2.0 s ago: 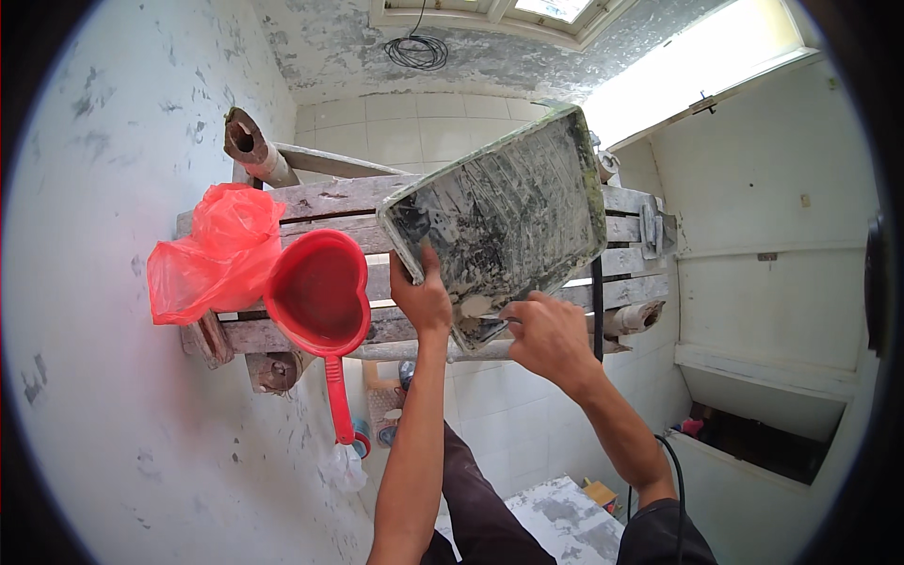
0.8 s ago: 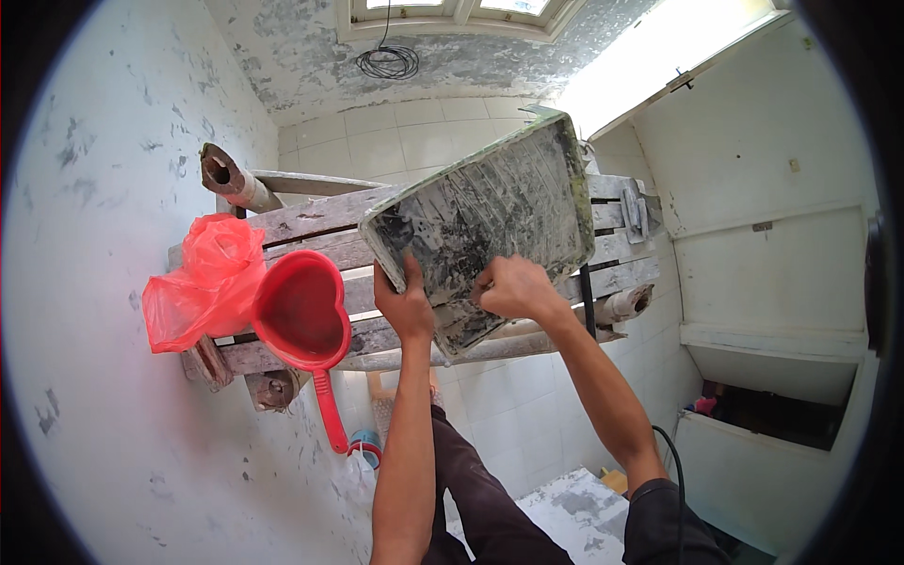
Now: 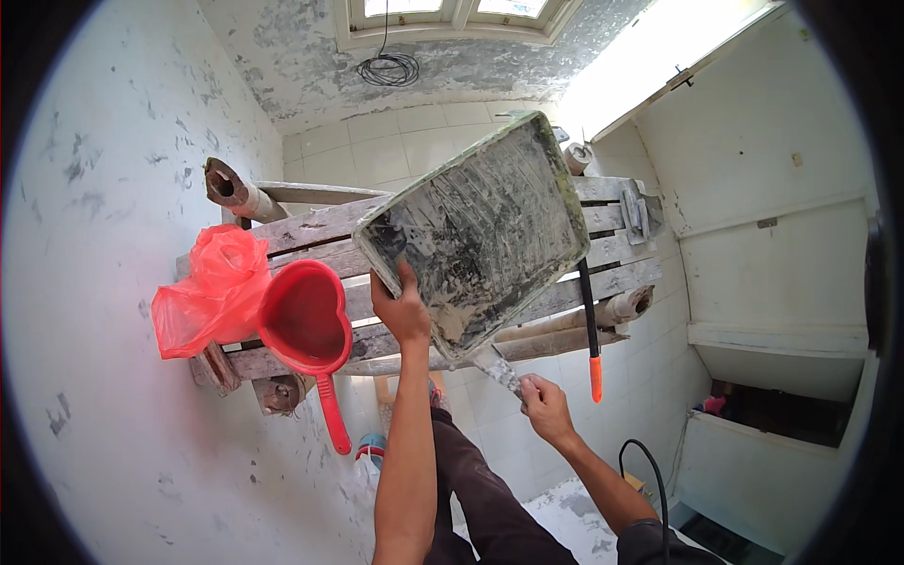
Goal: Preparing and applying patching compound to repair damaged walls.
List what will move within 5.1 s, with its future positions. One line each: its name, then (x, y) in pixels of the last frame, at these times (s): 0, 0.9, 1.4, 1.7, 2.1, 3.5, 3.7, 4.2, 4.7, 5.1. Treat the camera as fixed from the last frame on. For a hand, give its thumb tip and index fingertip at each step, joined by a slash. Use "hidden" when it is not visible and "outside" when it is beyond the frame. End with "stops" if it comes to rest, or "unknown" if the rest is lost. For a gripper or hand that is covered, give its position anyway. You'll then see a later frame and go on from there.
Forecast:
metal putty knife: (506, 376) (498, 372) (513, 329) (491, 361) (478, 345) (502, 292) (473, 285) (471, 284) (455, 296) (458, 282)
right hand: (524, 379)/(518, 388) (518, 405)/(500, 380) (531, 350)/(526, 332) (504, 379)/(500, 359) (492, 360)/(490, 341) (509, 293)/(504, 286) (493, 285)/(484, 278) (497, 279)/(486, 276) (481, 286)/(475, 283) (482, 271)/(476, 268)

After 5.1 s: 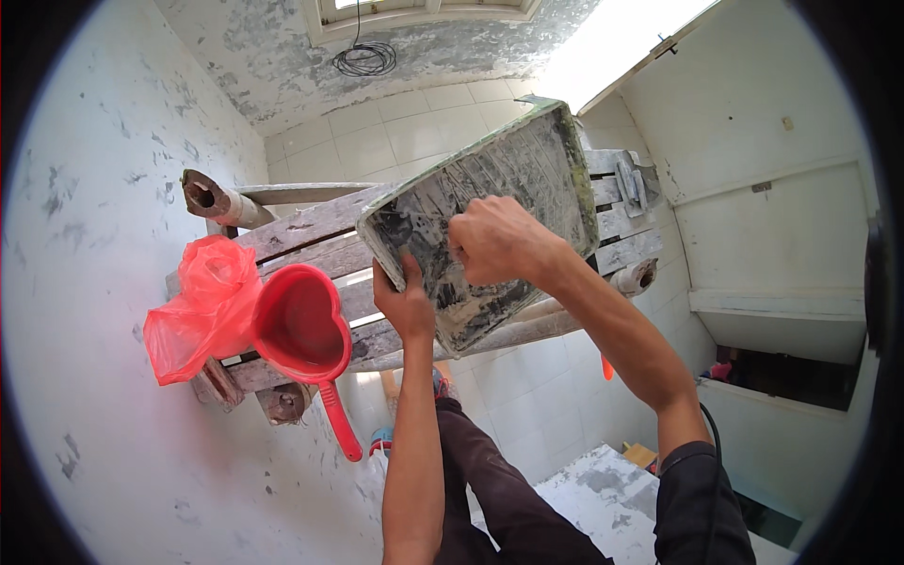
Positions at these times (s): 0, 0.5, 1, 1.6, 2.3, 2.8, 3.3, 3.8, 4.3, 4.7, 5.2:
metal putty knife: (458, 271) (478, 270) (498, 269) (508, 301) (481, 331) (465, 341) (472, 331) (482, 334) (496, 354) (522, 370) (498, 355)
right hand: (482, 257)/(475, 255) (506, 235)/(502, 234) (522, 261)/(516, 263) (516, 302)/(509, 297) (488, 342)/(485, 333) (475, 345)/(475, 340) (483, 333)/(483, 331) (492, 335)/(487, 328) (504, 352)/(498, 350) (541, 383)/(533, 376) (507, 383)/(499, 363)

